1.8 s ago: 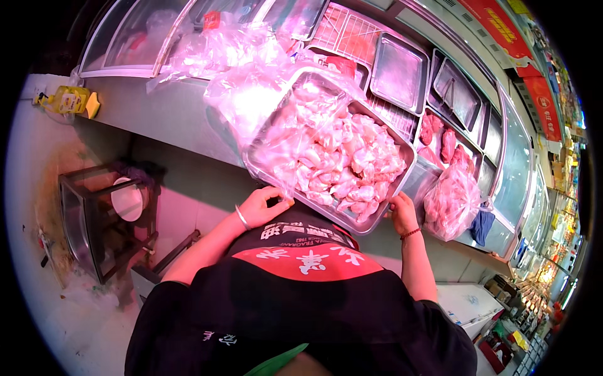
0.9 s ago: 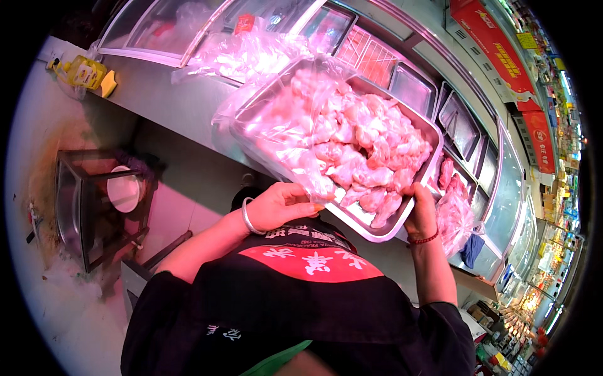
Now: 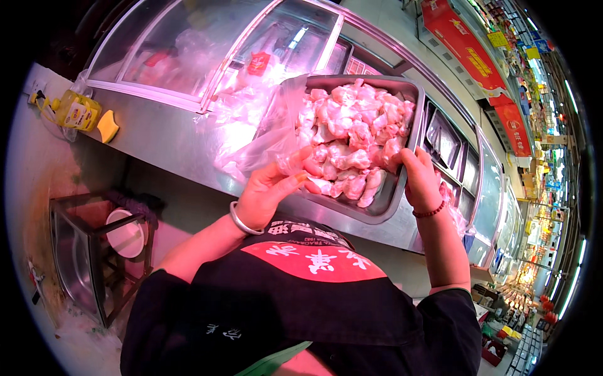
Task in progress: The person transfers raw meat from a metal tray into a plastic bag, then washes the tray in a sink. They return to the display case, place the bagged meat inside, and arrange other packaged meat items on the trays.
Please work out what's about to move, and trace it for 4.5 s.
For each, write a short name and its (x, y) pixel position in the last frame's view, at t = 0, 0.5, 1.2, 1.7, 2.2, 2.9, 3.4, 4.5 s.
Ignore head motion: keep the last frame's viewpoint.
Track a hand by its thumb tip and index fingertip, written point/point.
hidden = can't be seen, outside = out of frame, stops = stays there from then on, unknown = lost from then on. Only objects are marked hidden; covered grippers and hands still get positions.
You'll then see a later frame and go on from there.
rectangular metal tray: (349, 146) (329, 131) (309, 138) (286, 144) (287, 151) (242, 116) (247, 99) (270, 161)
clear plastic bag: (262, 132) (248, 139) (241, 140) (221, 128) (216, 126) (109, 159) hidden (201, 130)
pile of raw meat pieces: (353, 139) (334, 118) (314, 116) (283, 122) (282, 132) hidden hidden (210, 140)
left hand: (300, 181)/(312, 152) (304, 174)/(318, 150) (306, 201)/(311, 160) (247, 186)/(229, 150) (234, 196)/(218, 156) (87, 177)/(110, 130) (95, 105)/(122, 96) (157, 164)/(166, 125)
right hand: (400, 152)/(395, 157) (389, 130)/(385, 137) (356, 132)/(360, 118) (330, 103)/(321, 100) (310, 98)/(297, 98) (357, 37)/(337, 36) (365, 44)/(346, 35) (313, 40)/(341, 78)

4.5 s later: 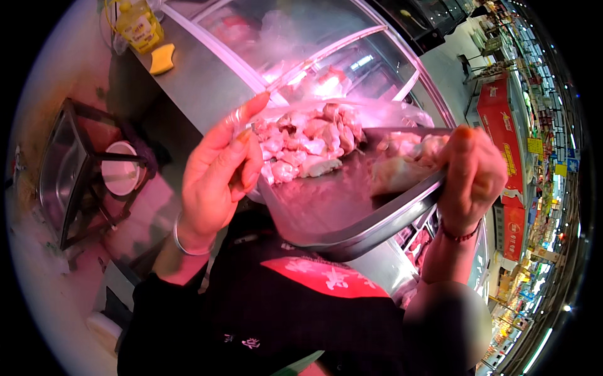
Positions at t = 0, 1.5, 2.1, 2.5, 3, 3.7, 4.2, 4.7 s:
rectangular metal tray: (353, 191) (369, 205) (395, 208) (414, 226) (462, 178) (398, 36) (366, 44) (369, 58)
clear plastic bag: (301, 127) (270, 137) (281, 133) (281, 131) (276, 156) (303, 156) (302, 149) (302, 149)
pile of raw meat pieces: (316, 146) (275, 140) (281, 140) (294, 129) (279, 149) (298, 152) stops
left hand: (240, 135)/(261, 99) (245, 155)/(272, 127) (243, 151)/(269, 126) (244, 159)/(270, 132) (227, 144)/(253, 120) (233, 171)/(256, 150) (230, 178)/(252, 157) (227, 163)/(250, 147)
right hand: (445, 118)/(442, 155) (482, 105)/(462, 145) (534, 142)/(502, 170) (558, 170)/(526, 189) (577, 216)/(571, 212) (396, 56)/(418, 56) (356, 69)/(365, 67) (371, 126)/(374, 132)

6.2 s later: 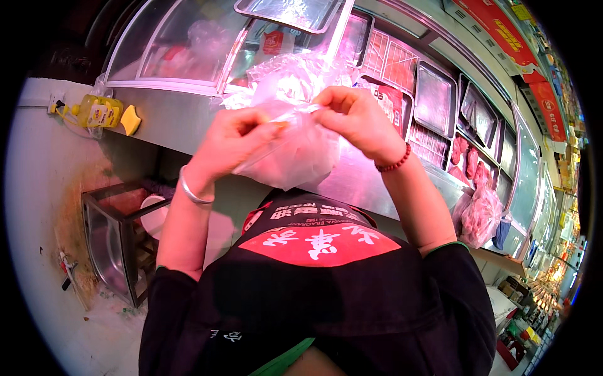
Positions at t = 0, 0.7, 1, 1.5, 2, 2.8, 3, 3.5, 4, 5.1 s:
rectangular metal tray: (290, 11) (290, 11) (290, 11) (290, 11) outside (231, 2) (133, 73) (123, 253) (109, 249) (103, 245)
clear plastic bag: (292, 146) (284, 148) (275, 143) (291, 144) (278, 142) (278, 142) (278, 142) hidden hidden hidden
pile of raw meat pieces: (292, 155) (284, 154) (274, 149) (292, 148) (276, 144) (276, 144) (276, 144) hidden hidden hidden
left hand: (271, 126)/(281, 113) (235, 144)/(243, 149) (295, 143)/(302, 122) (262, 148)/(261, 152) (193, 193)/(194, 183) (190, 234)/(192, 226) (158, 250)/(158, 239) (137, 284)/(141, 274) (127, 272)/(131, 267) (126, 262)/(128, 255)
right hand: (319, 116)/(315, 111) (345, 125)/(346, 131) (315, 141)/(297, 142) (341, 126)/(343, 131) (329, 33)/(324, 39) (315, 33)/(317, 39) (248, 74)/(249, 81) (122, 205)/(120, 203) (65, 264)/(60, 253) (99, 229)/(103, 220)

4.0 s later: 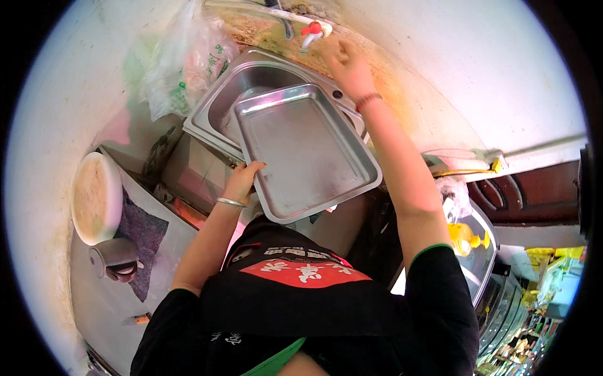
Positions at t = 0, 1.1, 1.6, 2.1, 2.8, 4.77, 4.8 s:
rectangular metal tray: (303, 152) (305, 123) (296, 129) (287, 124) (278, 126) (287, 113) (290, 112)
left hand: (260, 163)/(261, 163) (269, 155)/(275, 157) (214, 113)/(231, 127) (222, 137)/(228, 140) (198, 147)/(220, 158) (223, 124)/(226, 125) (226, 124)/(228, 125)
right hand: (326, 52)/(341, 46) (343, 164)/(342, 159) (361, 154)/(352, 154) (366, 130)/(348, 134) (324, 146)/(321, 142) (334, 145)/(338, 131) (337, 146)/(342, 131)

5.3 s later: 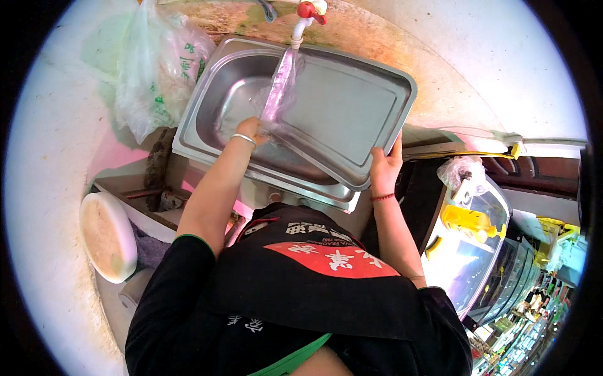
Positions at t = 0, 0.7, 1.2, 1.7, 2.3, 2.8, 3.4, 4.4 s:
rectangular metal tray: (337, 115) (356, 110) (306, 135) (280, 125) (284, 135) (268, 118) (296, 117) (245, 108)
left hand: (261, 121)/(260, 119) (263, 120)/(250, 107) (239, 128)/(242, 133) (244, 168)/(244, 157) (220, 113)/(238, 118) (260, 146)/(253, 135) (257, 135)/(260, 136) (225, 131)/(222, 129)
right hand: (376, 148)/(394, 125) (390, 151)/(411, 125) (377, 141)/(372, 133) (329, 138)/(328, 134) (339, 116)/(328, 118) (321, 152)/(320, 147) (342, 148)/(341, 139) (318, 137)/(317, 130)

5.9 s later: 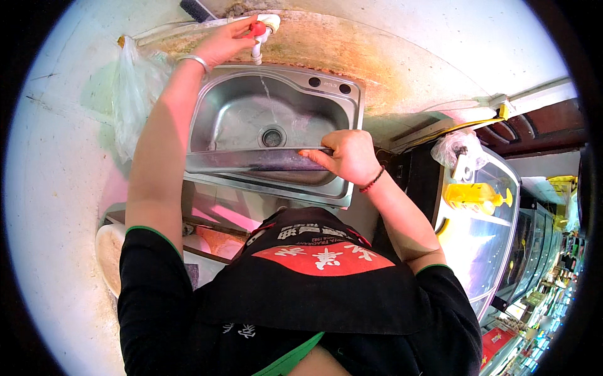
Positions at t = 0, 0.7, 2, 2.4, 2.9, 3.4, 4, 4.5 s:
rectangular metal tray: (262, 162) (266, 128) (267, 159) (333, 153) (283, 166) (443, 241) (433, 347) outside
left hand: (254, 41)/(255, 18) (227, 120)/(189, 104) (239, 174)/(243, 171) (280, 173)/(289, 170) (298, 182)/(312, 179) (365, 229)/(374, 220) (421, 340)/(423, 333) outside/(403, 374)
right hand: (308, 155)/(336, 155) (312, 123)/(329, 139) (308, 193)/(329, 176) (359, 194)/(382, 157) (294, 239)/(312, 210) (414, 303)/(436, 291) (398, 371)/(393, 364) outside

